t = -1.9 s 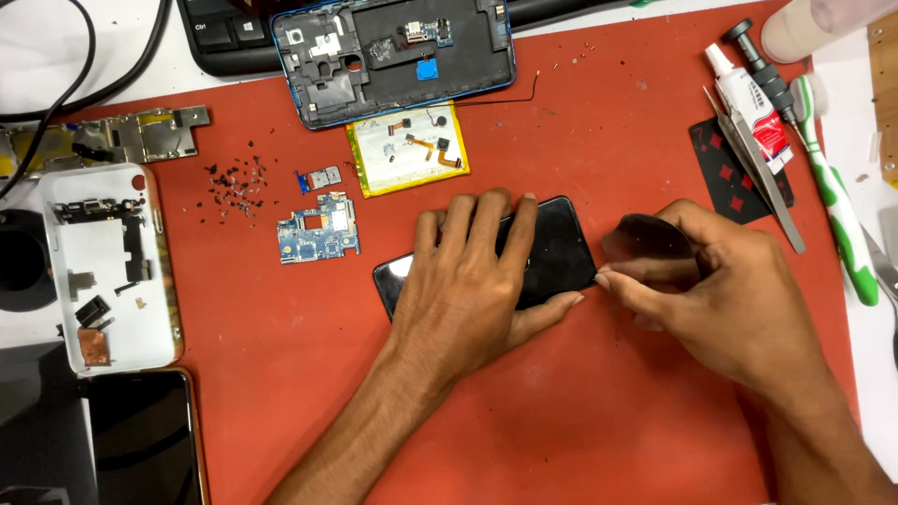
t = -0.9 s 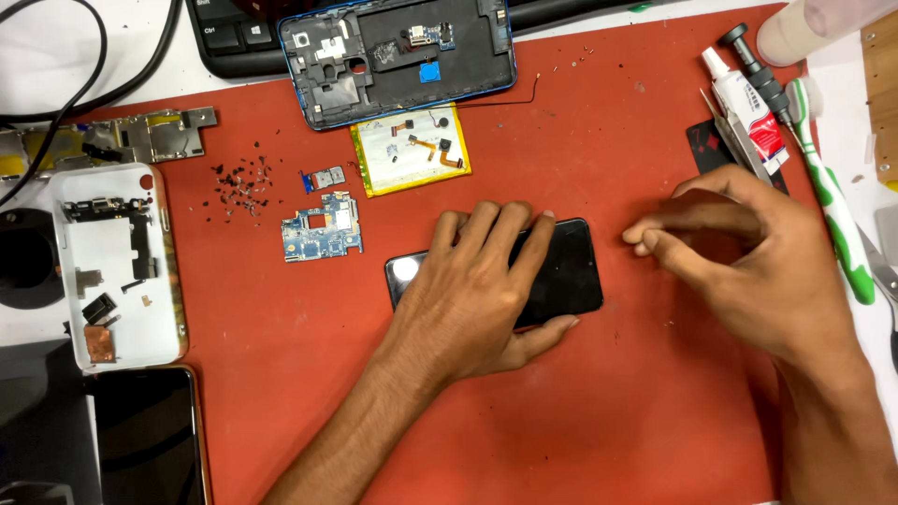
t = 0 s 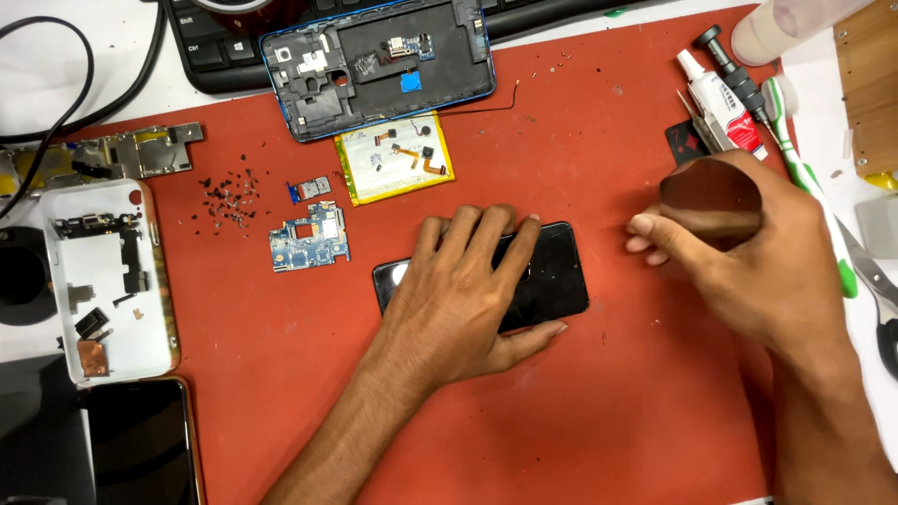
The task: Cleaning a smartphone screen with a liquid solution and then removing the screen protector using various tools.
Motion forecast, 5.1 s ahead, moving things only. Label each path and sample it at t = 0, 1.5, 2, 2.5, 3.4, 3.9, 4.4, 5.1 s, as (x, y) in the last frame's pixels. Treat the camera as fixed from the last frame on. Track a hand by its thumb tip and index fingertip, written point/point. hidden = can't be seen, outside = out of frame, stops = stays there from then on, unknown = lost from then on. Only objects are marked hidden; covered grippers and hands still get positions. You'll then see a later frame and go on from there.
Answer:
thin metal pry tool: (710, 205) (607, 233) (612, 251) (606, 236) (624, 301) (623, 299) (612, 269) (603, 226)
right hand: (630, 216)/(672, 189) (583, 240)/(593, 249) (581, 260)/(616, 291) (579, 246)/(596, 267) (599, 311)/(618, 351) (589, 306)/(610, 350) (582, 271)/(610, 320) (572, 232)/(596, 280)

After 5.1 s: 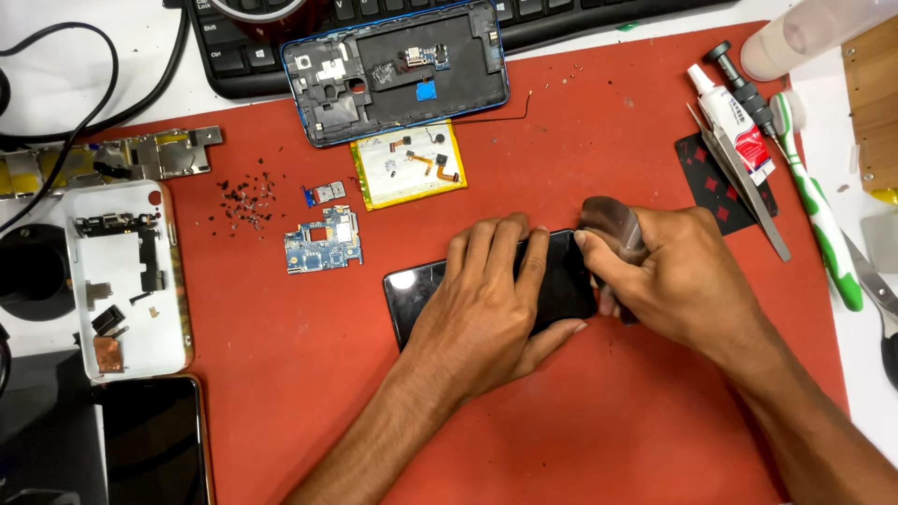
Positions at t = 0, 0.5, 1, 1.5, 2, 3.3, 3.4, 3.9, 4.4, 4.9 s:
black smartphone: (490, 293) (488, 291) (491, 293) (498, 317) (543, 277) (510, 292) stops
thin metal pry tool: (615, 236) (628, 296) (720, 293) (682, 169) (637, 232) (648, 262) (646, 264) (645, 261) (646, 259) (643, 253)
left hand: (580, 321)/(540, 233) (578, 314)/(537, 235) (585, 318)/(559, 225) (561, 209)/(532, 238) (417, 201)/(433, 223) (571, 332)/(527, 240) stops
right hand: (584, 240)/(607, 288) (597, 303)/(624, 352) (676, 279)/(675, 320) (650, 147)/(640, 158) (590, 269)/(587, 204) (611, 244)/(609, 271) (613, 245)/(608, 269) (610, 249)/(615, 276) (606, 251)/(619, 288) (615, 256)/(613, 284)

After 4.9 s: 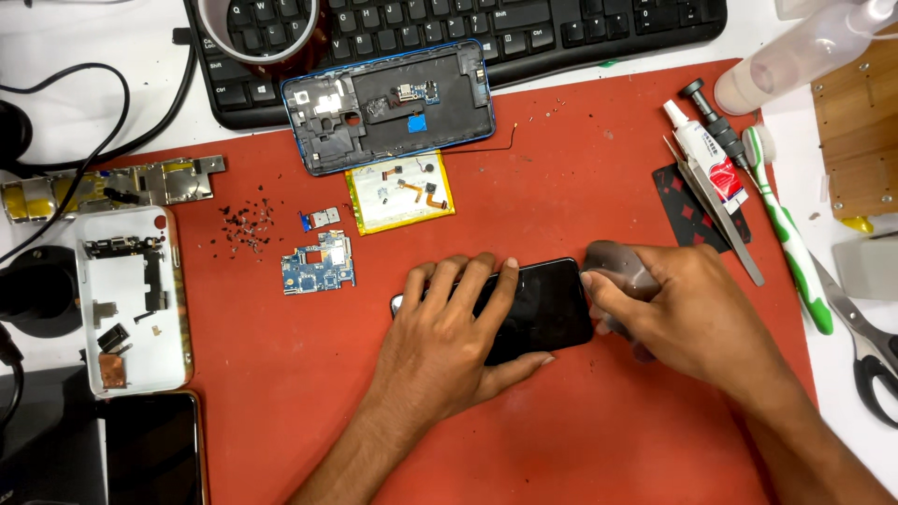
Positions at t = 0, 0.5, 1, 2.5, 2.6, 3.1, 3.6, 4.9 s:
thin metal pry tool: (623, 278) (616, 278) (611, 281) (613, 286) (615, 287) (611, 271) (613, 290) (623, 336)
left hand: (551, 351)/(511, 266) (552, 350)/(512, 267) (555, 355)/(514, 269) (564, 356)/(505, 280) (566, 355)/(505, 282) (566, 357)/(506, 288) (566, 359)/(509, 277) (567, 355)/(511, 277)
right hand: (596, 280)/(595, 307) (591, 281)/(624, 310) (595, 287)/(621, 316) (594, 291)/(630, 320) (591, 290)/(618, 326) (589, 271)/(612, 310) (594, 296)/(622, 332) (598, 336)/(630, 364)

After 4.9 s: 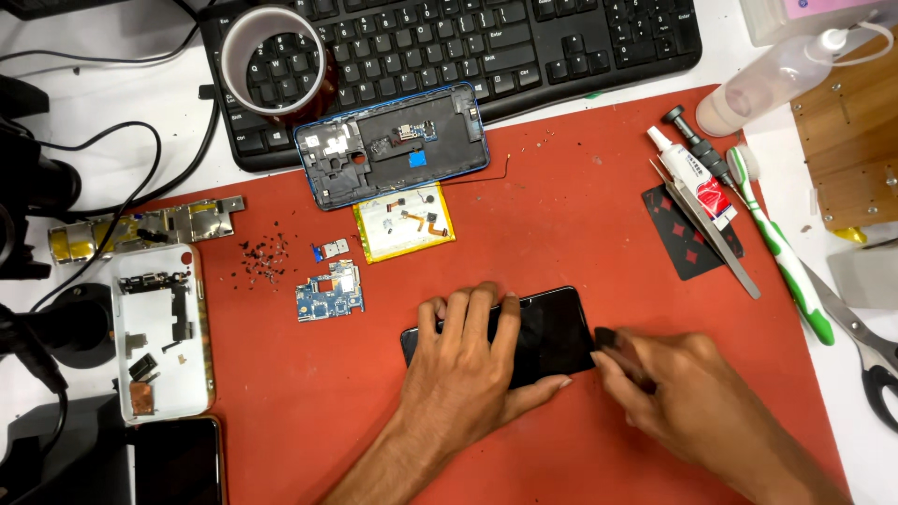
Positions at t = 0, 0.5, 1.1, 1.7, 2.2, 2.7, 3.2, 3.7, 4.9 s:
black smartphone: (498, 346) (501, 351) (495, 325) (494, 339) stops
thin metal pry tool: (623, 356) (606, 310) (598, 295) (592, 291) (597, 304) (609, 315) (607, 319) (598, 289) (621, 370)
left hand: (568, 376)/(510, 301) (570, 377)/(508, 305) (552, 368)/(502, 292) (554, 378)/(505, 304) (553, 374)/(504, 303) (554, 379)/(506, 295) (551, 375)/(503, 293) stops
right hand: (599, 357)/(631, 384) (588, 312)/(621, 339) (580, 307)/(604, 346) (566, 305)/(596, 332) (578, 321)/(600, 356) (579, 335)/(606, 366) (580, 335)/(609, 357) (560, 304)/(588, 317) (598, 393)/(622, 427)

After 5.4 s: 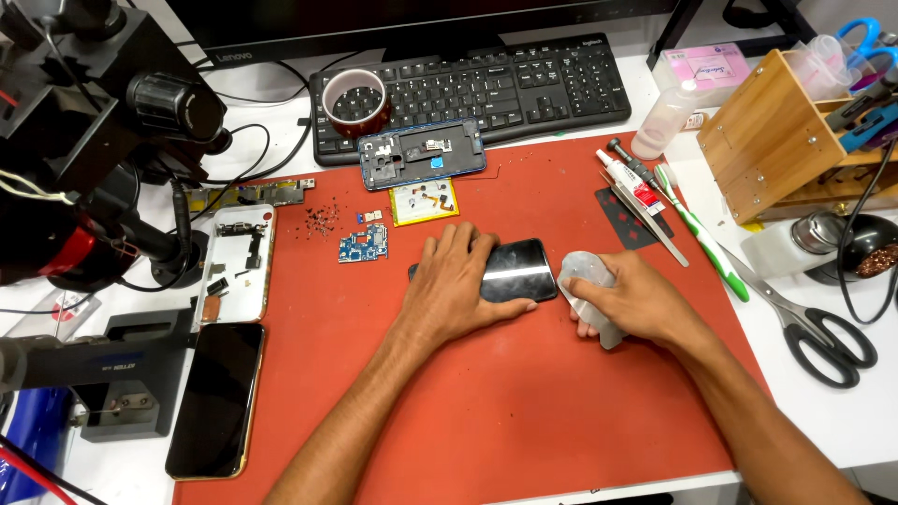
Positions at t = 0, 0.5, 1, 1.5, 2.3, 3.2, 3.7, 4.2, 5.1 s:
thin metal pry tool: (589, 290) (588, 292) (587, 293) (566, 266) (553, 232) (560, 252) (555, 240) (568, 274) (568, 275)
right hand: (566, 287)/(571, 309) (563, 294)/(568, 313) (561, 297)/(568, 316) (552, 281)/(567, 309) (534, 255)/(557, 262) (548, 273)/(568, 297) (543, 266)/(563, 281) (555, 289)/(572, 319) (553, 292)/(573, 321)

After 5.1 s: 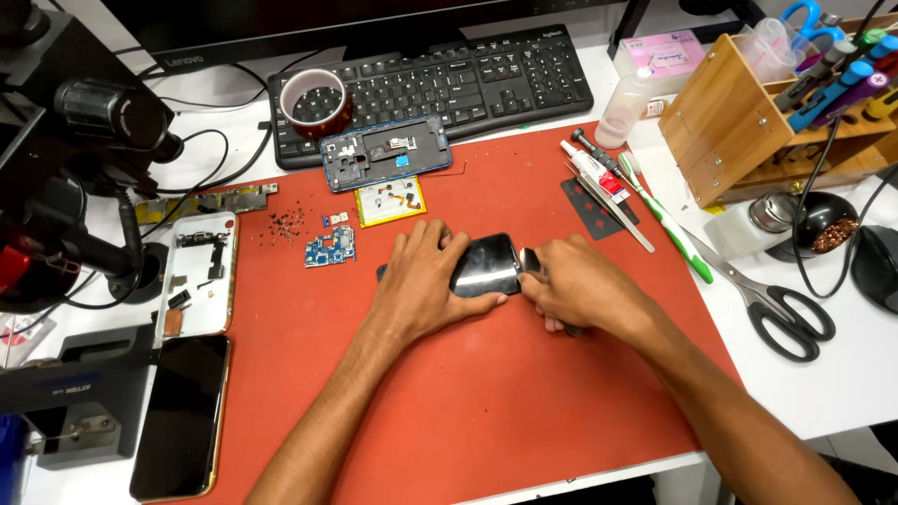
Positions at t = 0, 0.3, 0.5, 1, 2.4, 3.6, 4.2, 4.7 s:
black smartphone: (449, 275) (451, 274) (452, 276) (451, 276) (453, 276) (450, 278) (457, 289) (464, 290)
thin metal pry tool: (533, 267) (521, 229) (520, 226) (523, 243) (533, 254) (549, 216) (546, 229) (548, 249)
left hand: (497, 304)/(461, 255) (497, 303)/(460, 255) (499, 304)/(462, 256) (497, 305)/(463, 258) (499, 305)/(464, 257) (495, 306)/(465, 244) (468, 334)/(449, 255) (458, 334)/(462, 242)
right hand: (520, 285)/(540, 313) (505, 257)/(529, 267) (503, 250)/(528, 260) (517, 258)/(535, 285) (522, 268)/(548, 281) (518, 237)/(522, 223) (522, 253)/(523, 233) (527, 291)/(524, 263)

